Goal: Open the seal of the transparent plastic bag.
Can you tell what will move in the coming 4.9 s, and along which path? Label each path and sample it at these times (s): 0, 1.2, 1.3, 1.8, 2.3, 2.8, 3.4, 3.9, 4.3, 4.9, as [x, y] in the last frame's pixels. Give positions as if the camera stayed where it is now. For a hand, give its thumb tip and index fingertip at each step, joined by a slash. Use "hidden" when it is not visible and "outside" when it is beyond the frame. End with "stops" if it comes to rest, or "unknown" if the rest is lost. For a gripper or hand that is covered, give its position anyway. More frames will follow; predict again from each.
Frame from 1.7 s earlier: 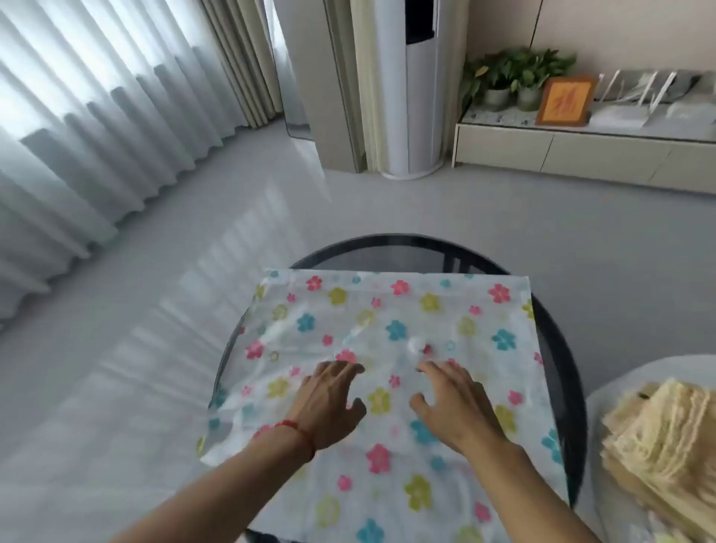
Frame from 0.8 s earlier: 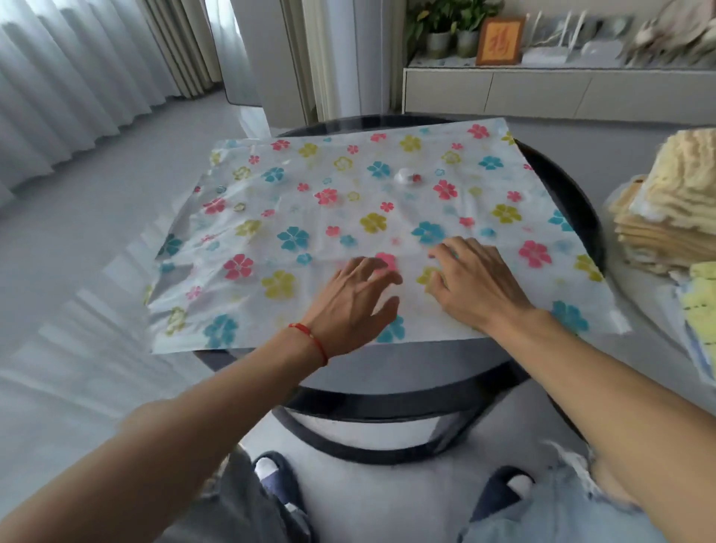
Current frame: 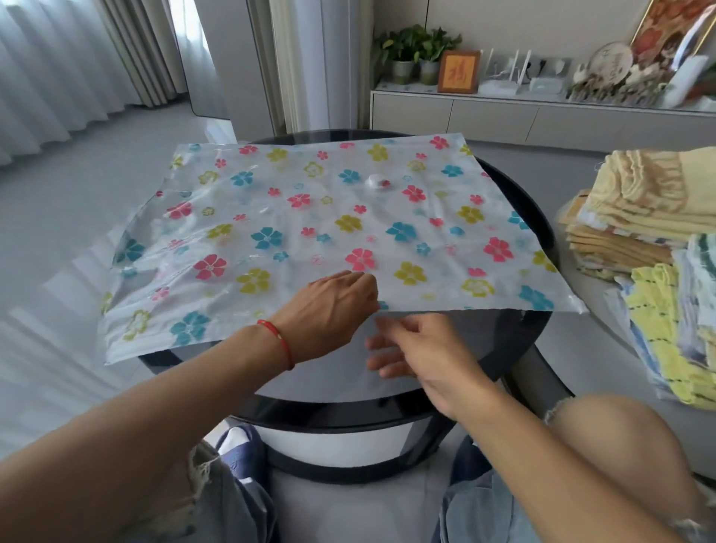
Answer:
flower-patterned plastic bag: [330, 224] [327, 222] [327, 223] [328, 223] [328, 222] [329, 226] [327, 221] [330, 219] [333, 218] [310, 221]
left hand: [374, 297]/[363, 300] [374, 295]/[372, 294] [376, 297]/[374, 296] [369, 286]/[368, 290] [366, 292]/[381, 286] [367, 294]/[369, 303] [346, 261]/[351, 269] [364, 267]/[400, 265] [384, 252]/[402, 250] [377, 206]/[381, 203]
right hand: [379, 318]/[374, 334] [383, 305]/[370, 314] [383, 305]/[373, 316] [384, 294]/[373, 311] [378, 303]/[373, 323] [372, 302]/[378, 336] [380, 321]/[367, 330] [404, 303]/[392, 324] [399, 311]/[406, 285] [429, 346]/[417, 345]

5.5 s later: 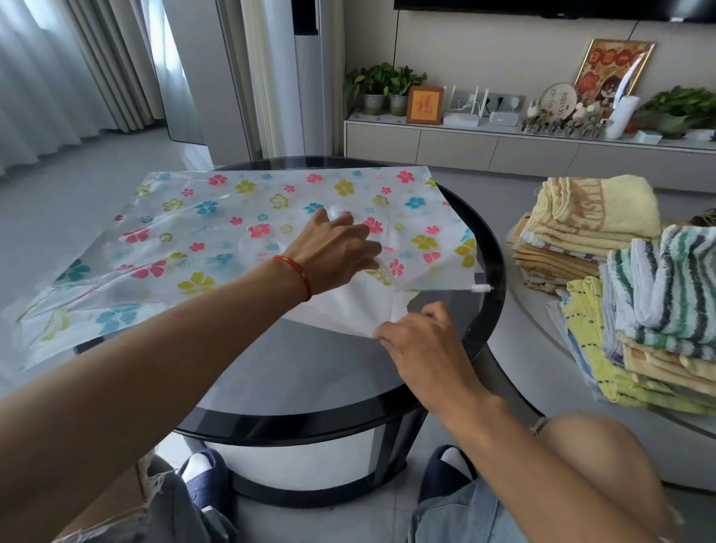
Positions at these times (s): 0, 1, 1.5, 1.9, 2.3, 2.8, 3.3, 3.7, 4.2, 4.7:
flower-patterned plastic bag: [274, 241] [274, 247] [270, 244] [280, 259] [287, 259] [296, 261] [303, 267] [298, 265] [311, 270] [301, 274]
left hand: [383, 259]/[374, 252] [385, 226]/[372, 223] [370, 200]/[360, 205] [367, 290]/[362, 270] [291, 306]/[298, 297] [281, 262]/[285, 263] [239, 271]/[222, 292] [238, 310]/[240, 301] [189, 262]/[194, 284] [176, 294]/[160, 321]
right hand: [389, 332]/[373, 334] [429, 336]/[425, 328] [435, 347]/[434, 340] [392, 297]/[395, 254] [305, 357]/[315, 336] [269, 348]/[275, 317] [287, 378]/[272, 367] [259, 352]/[249, 349] [246, 375]/[244, 381] [203, 381]/[192, 368]

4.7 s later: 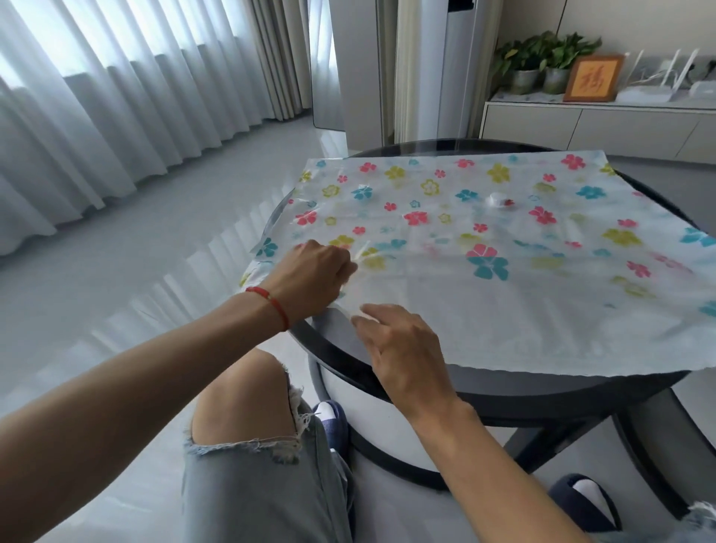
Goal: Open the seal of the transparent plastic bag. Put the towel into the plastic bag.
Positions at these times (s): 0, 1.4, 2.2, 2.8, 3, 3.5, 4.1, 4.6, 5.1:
flower-patterned plastic bag: [470, 252] [475, 250] [450, 254] [470, 252] [469, 256] [475, 262] [486, 267] [479, 257] [470, 257]
green and white striped towel: outside outside outside outside outside outside outside [626, 294] [572, 234]
left hand: [355, 256]/[337, 278] [322, 202]/[332, 215] [385, 258]/[384, 223] [480, 154]/[509, 149] [491, 161]/[501, 155] [540, 203]/[515, 219] [570, 206]/[521, 223] [571, 150]/[525, 187] [570, 138]/[524, 174]
right hand: [365, 337]/[358, 324] [317, 365]/[301, 353] [508, 261]/[502, 242] [513, 327]/[509, 302] [552, 320]/[543, 303] outside outside [667, 293]/[627, 268] [532, 275]/[554, 236]

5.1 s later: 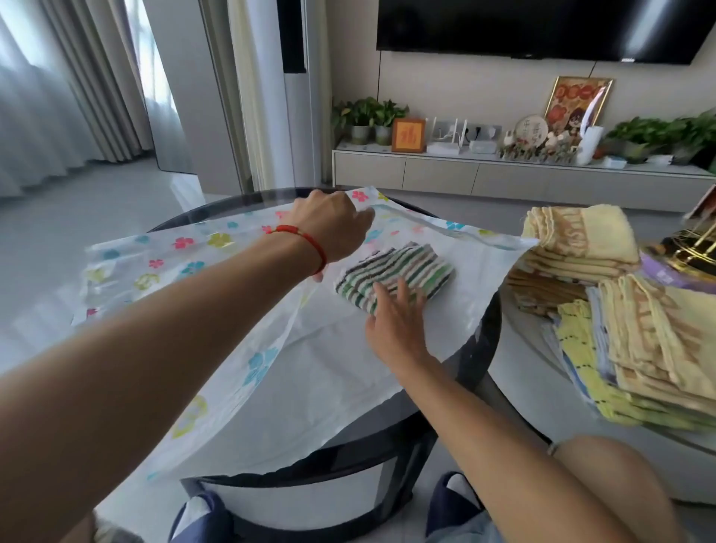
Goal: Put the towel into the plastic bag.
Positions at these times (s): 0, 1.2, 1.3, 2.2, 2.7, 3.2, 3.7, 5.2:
flower-patterned plastic bag: [308, 313] [315, 326] [319, 327] [311, 323] [282, 338] [293, 338] [315, 330] [251, 344]
green and white striped towel: [394, 274] [389, 251] stops
pale yellow towel with orange print: [662, 336] [686, 345] [684, 345] [557, 357] [329, 299] [321, 291] hidden [297, 290]
light grey towel: [602, 336] [602, 336] [602, 336] [602, 336] [602, 336] [602, 336] [602, 336] [339, 330]
left hand: [367, 205]/[339, 234] [390, 251]/[359, 250] [391, 254]/[358, 255] [383, 226]/[350, 239] [351, 198]/[333, 218] [369, 223]/[346, 238] [393, 260]/[371, 250] [328, 197]/[315, 212]
right hand: [373, 312]/[384, 276] [712, 342]/outside [699, 343]/outside [558, 336]/[530, 326] [340, 295]/[347, 289] [326, 310]/[324, 286] [595, 314]/[587, 315] [358, 317]/[337, 323]

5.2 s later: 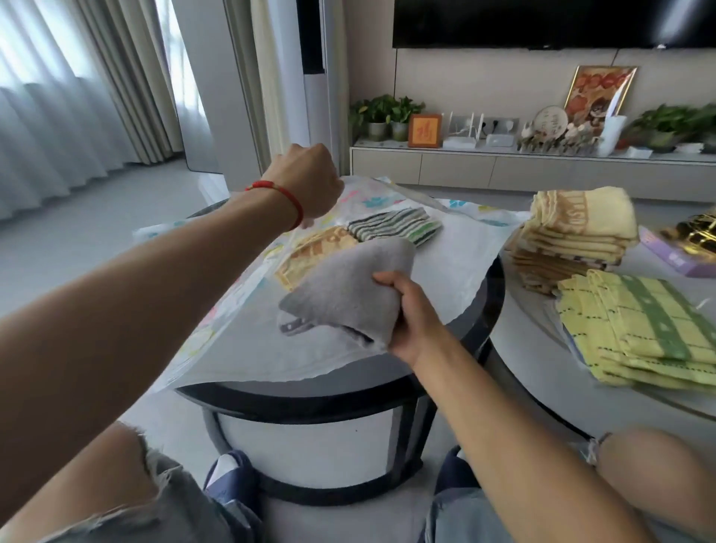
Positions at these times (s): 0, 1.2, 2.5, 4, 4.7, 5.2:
flower-patterned plastic bag: [274, 302] [322, 294] [352, 295] [320, 292] [330, 291] [353, 290]
yellow and green checked towel: [651, 319] [651, 319] [640, 311] [388, 227] [407, 237] [407, 237]
yellow and green checked towel: [610, 353] [610, 353] [610, 353] [610, 353] [610, 353] [612, 328]
left hand: [338, 175]/[328, 190] [336, 198]/[328, 209] [429, 231]/[424, 231] [394, 143]/[389, 155] [416, 204]/[418, 207] [425, 224]/[423, 226]
right hand: [365, 281]/[347, 290] [247, 334]/[231, 317] [645, 315]/[689, 321] [398, 224]/[395, 221] [483, 290]/[474, 295] [648, 327]/[676, 319]

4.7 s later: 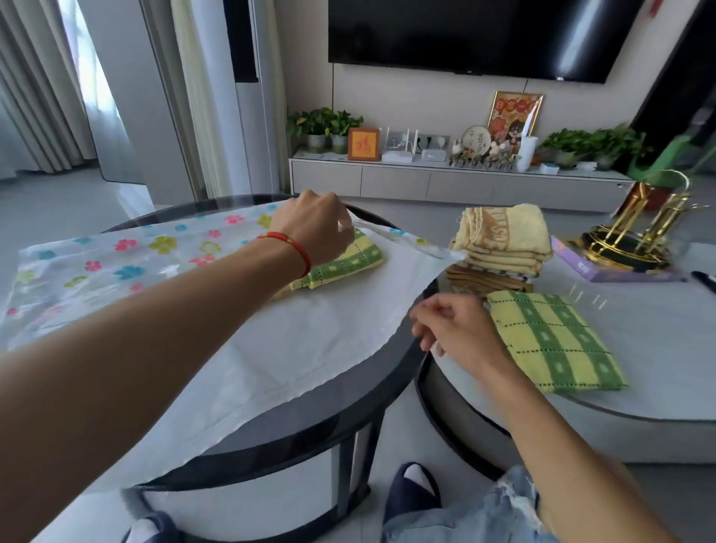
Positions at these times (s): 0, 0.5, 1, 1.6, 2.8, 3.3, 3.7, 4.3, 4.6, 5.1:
flower-patterned plastic bag: [257, 325] [285, 322] [282, 324] [186, 355] [247, 339] [283, 325] [284, 322] [239, 339] [271, 317] [257, 313]
yellow and green checked towel: [550, 339] [543, 340] [565, 326] [261, 318] [247, 279] stops
blue and white striped towel: [516, 356] [516, 356] [516, 356] [516, 356] [516, 356] [535, 337] [538, 336] [370, 362] [173, 325] [173, 295]
left hand: [349, 227]/[352, 229] [359, 248]/[358, 249] [313, 247]/[331, 228] [250, 198]/[258, 210] [294, 234]/[301, 218] [351, 263]/[354, 247] [331, 261]/[349, 243] [217, 235]/[247, 216] [177, 209]/[206, 197] [177, 201]/[204, 191]
right hand: [420, 315]/[411, 321] [571, 337]/[593, 327] [561, 313]/[548, 308] [293, 302]/[276, 294] [368, 325]/[368, 340] [559, 322]/[575, 323] [544, 330]/[559, 332] [395, 332]/[368, 322] [223, 314]/[204, 304] [156, 315]/[158, 307]

